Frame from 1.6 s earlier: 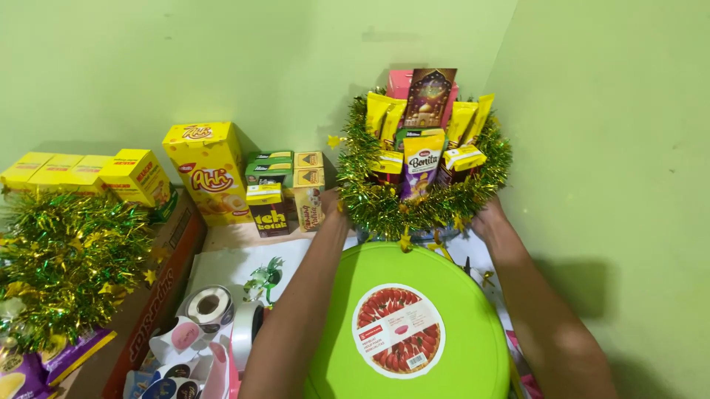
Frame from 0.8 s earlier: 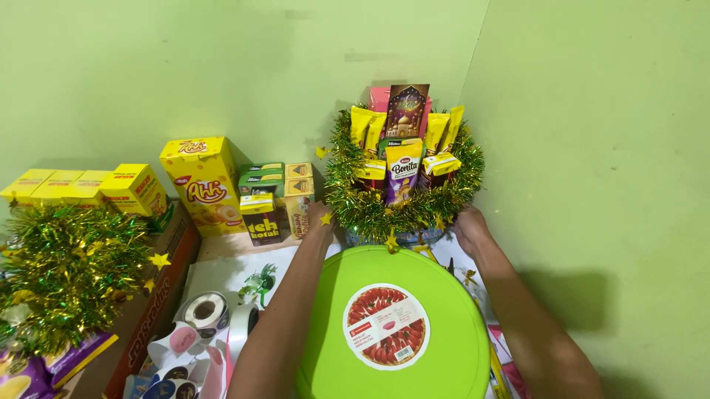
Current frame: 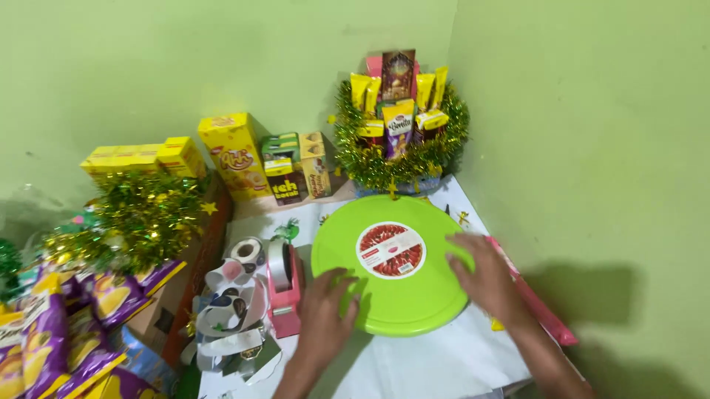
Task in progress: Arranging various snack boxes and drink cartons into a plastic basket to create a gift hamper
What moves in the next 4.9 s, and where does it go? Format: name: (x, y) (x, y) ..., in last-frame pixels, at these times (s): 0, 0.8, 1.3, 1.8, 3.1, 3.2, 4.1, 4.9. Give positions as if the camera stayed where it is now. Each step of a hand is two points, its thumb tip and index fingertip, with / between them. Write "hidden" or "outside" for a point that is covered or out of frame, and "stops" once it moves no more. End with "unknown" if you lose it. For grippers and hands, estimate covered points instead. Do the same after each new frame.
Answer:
grey-green lidded plastic basket: hidden outside outside outside outside (16, 207) (399, 227) (399, 226)
left hand: (356, 292)/(355, 274) (307, 366)/(308, 351) outside outside outside outside (343, 245)/(335, 223) (335, 235)/(334, 234)
right hand: (453, 256)/(453, 234) (401, 293)/(397, 274) (38, 304)/(29, 290) outside (64, 183)/(81, 154) (181, 173)/(186, 143) (460, 231)/(468, 219) (462, 231)/(460, 219)

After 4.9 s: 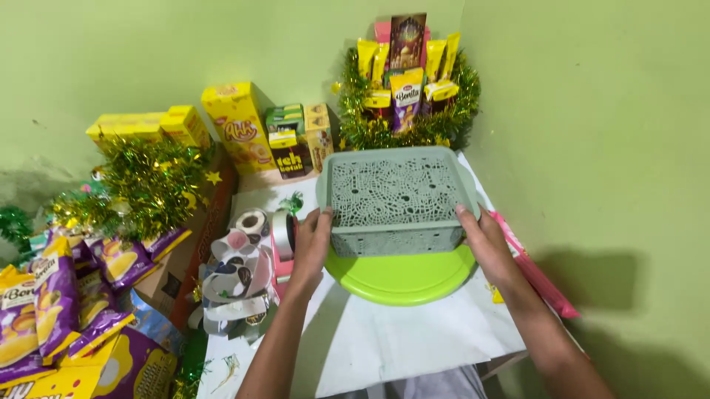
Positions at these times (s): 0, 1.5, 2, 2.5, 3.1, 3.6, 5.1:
yellow Ahh snack box: (241, 130) (241, 130) (241, 130) (241, 130) (241, 130) (242, 126) (393, 109)
left hand: (333, 206)/(333, 207) (335, 224)/(313, 186) (336, 218)/(314, 187) (278, 171)/(276, 158) (240, 116)/(237, 81) (243, 104)/(239, 92) (335, 212)/(332, 183)
right hand: (458, 204)/(458, 193) (458, 210)/(468, 189) (457, 209)/(467, 187) (463, 198)/(470, 172) (307, 119)/(308, 104) (254, 117)/(259, 76) (397, 143)/(409, 112)

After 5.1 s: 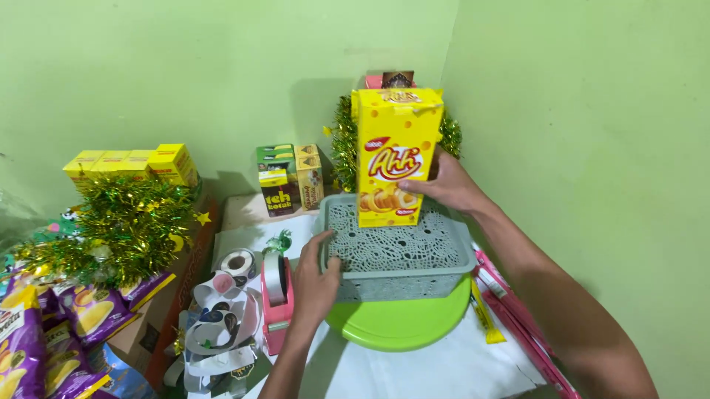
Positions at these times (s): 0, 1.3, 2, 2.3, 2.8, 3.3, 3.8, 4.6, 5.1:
left hand: (336, 260)/(333, 230) (331, 228)/(320, 202) (367, 222)/(355, 166) (366, 222)/(358, 176) (366, 225)/(355, 177) (366, 223)/(356, 175) (344, 210)/(330, 174) (268, 307)/(263, 333) (277, 303)/(279, 305)
right hand: (399, 192)/(408, 162) (403, 213)/(411, 172) (401, 214)/(408, 178) (401, 219)/(407, 181) (402, 222)/(407, 183) (401, 221)/(408, 182) (407, 225)/(415, 185) (311, 366)/(310, 355) (281, 349)/(294, 324)

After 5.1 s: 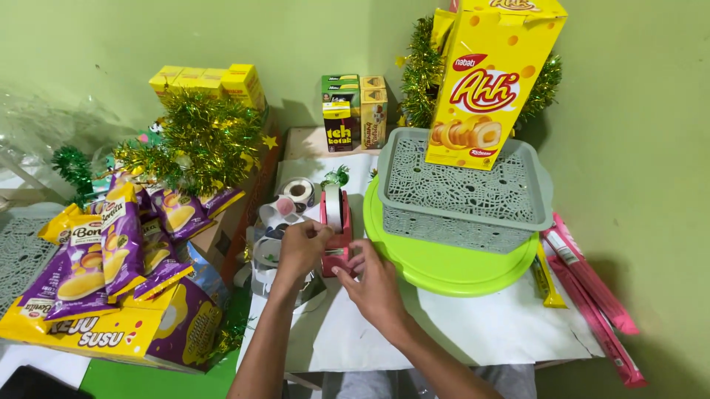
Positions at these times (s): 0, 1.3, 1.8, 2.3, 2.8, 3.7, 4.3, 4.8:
small piece of clear tape: hidden (335, 267) (336, 275) (338, 280) (340, 277) (343, 289) (439, 286) (459, 274)
left hand: (334, 229)/(335, 232) (338, 271)/(339, 276) (335, 271)/(338, 279) (328, 262)/(322, 270) (342, 262)/(321, 255) (345, 272)/(335, 280) (450, 274)/(435, 276) (470, 258)/(455, 262)
right hand: (336, 270)/(349, 251) (338, 263)/(345, 244) (334, 280)/(334, 278) (339, 280)/(339, 286) (339, 283)/(337, 287) (341, 294)/(342, 297) (432, 292)/(436, 295) (452, 283)/(456, 282)

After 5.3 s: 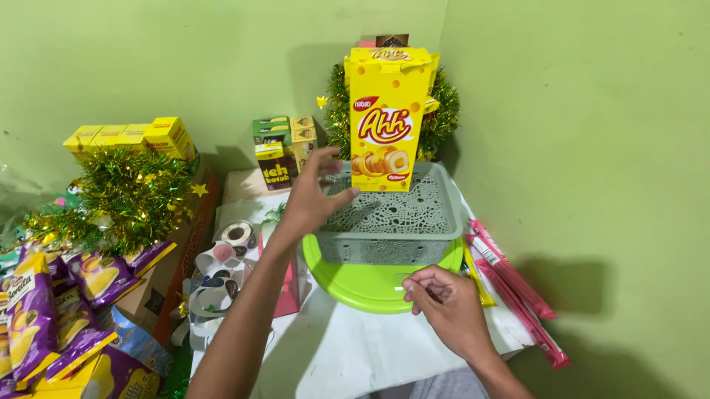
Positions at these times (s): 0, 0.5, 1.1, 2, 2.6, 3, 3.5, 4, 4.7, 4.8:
yellow Ahh snack box: (386, 122) (384, 123) (372, 96) (373, 157) (374, 159) (376, 158) (383, 154) (397, 153) (411, 146) (410, 138)
small piece of clear tape: (403, 287) (423, 267) (427, 248) (393, 257) (392, 252) (392, 251) (396, 248) (410, 249) hidden hidden
left hand: (356, 190)/(340, 159) (376, 178)/(352, 130) (380, 176)/(343, 136) (377, 226)/(341, 189) (378, 230)/(342, 193) (381, 229)/(343, 190) (385, 227)/(344, 184) (386, 235)/(346, 186) (400, 229)/(360, 170) (399, 224)/(360, 165)
right hand: (404, 286)/(406, 290) (424, 270)/(424, 273) (427, 250)/(428, 257) (392, 261)/(400, 273) (388, 257)/(394, 270) (389, 254)/(395, 264) (395, 251)/(400, 261) (407, 251)/(418, 249) (403, 250)/(436, 164) (404, 246)/(436, 160)

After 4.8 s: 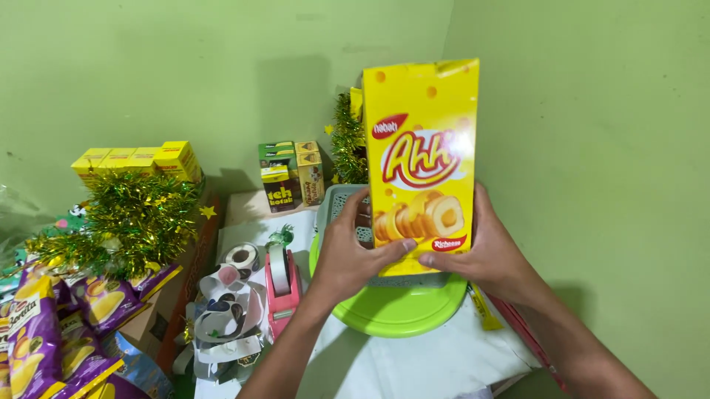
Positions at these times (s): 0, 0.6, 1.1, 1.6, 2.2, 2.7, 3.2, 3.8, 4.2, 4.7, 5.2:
grey-green lidded plastic basket: (335, 208) (335, 208) (335, 208) (335, 208) (335, 208) (335, 208) (335, 208) (335, 208) (335, 208) (335, 208) (391, 238)
yellow Ahh snack box: (422, 164) (439, 126) (437, 92) (412, 107) (406, 119) (384, 150) (385, 151) (386, 153) (388, 153) (392, 152) (399, 144)
left hand: (414, 246)/(372, 189) (411, 204)/(370, 150) (386, 200)/(390, 151) (382, 201)/(392, 176) (390, 210)/(397, 211) (386, 218)/(386, 221) (382, 222)/(386, 221) (382, 224)/(389, 222) (383, 224)/(387, 222) (321, 212)/(336, 200) (328, 222)/(340, 214)
right hand: (418, 268)/(444, 185) (405, 219)/(433, 151) (422, 168)/(454, 122) (427, 153)/(442, 126) (423, 160)/(439, 131) (414, 182)/(425, 149) (412, 183)/(423, 151) (410, 184)/(421, 153) (408, 184)/(420, 153) (405, 185)/(419, 153) (403, 182)/(421, 148)

